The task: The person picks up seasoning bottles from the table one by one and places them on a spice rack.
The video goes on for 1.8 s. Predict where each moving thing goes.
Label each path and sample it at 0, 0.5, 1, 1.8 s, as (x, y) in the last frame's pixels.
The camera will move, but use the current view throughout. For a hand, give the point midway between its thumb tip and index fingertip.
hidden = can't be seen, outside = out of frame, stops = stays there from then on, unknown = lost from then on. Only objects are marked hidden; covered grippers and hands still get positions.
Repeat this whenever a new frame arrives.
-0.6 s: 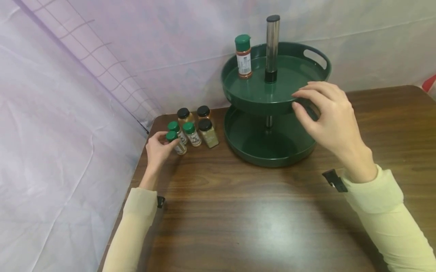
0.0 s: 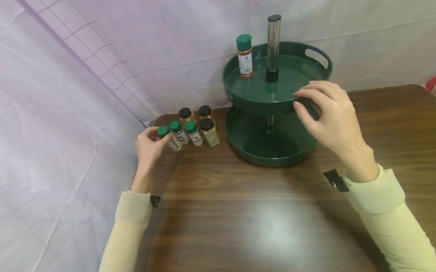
green-capped bottle of beige seasoning: (170, 140) (167, 127) (170, 104) (190, 68)
left hand: (165, 132) (163, 118) (167, 94) (187, 55)

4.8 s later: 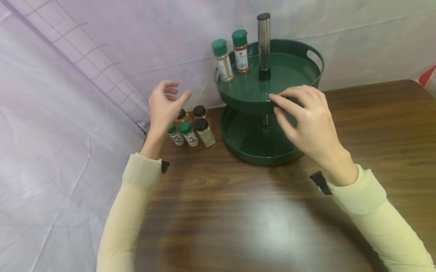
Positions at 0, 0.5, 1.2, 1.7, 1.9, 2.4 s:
green-capped bottle with white printed label: (176, 135) (176, 135) (176, 135) (174, 137) (173, 138) (163, 129)
left hand: (182, 88) (168, 116) (168, 128) (170, 130) (168, 130) (159, 121)
right hand: (272, 102) (272, 103) (266, 105) (264, 107) stops

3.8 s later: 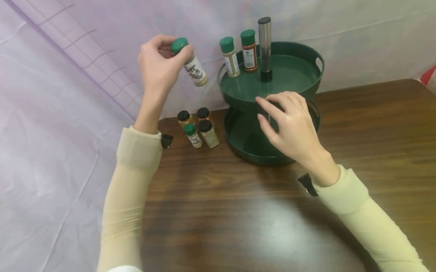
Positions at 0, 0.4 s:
green-capped bottle with white printed label: (191, 63) (207, 56)
left hand: (186, 47) (202, 40)

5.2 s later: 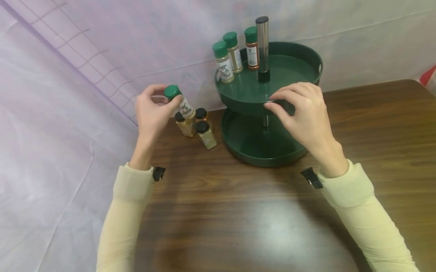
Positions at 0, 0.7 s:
green-capped bottle with white printed label: (180, 102) (206, 66)
left hand: (174, 93) (199, 54)

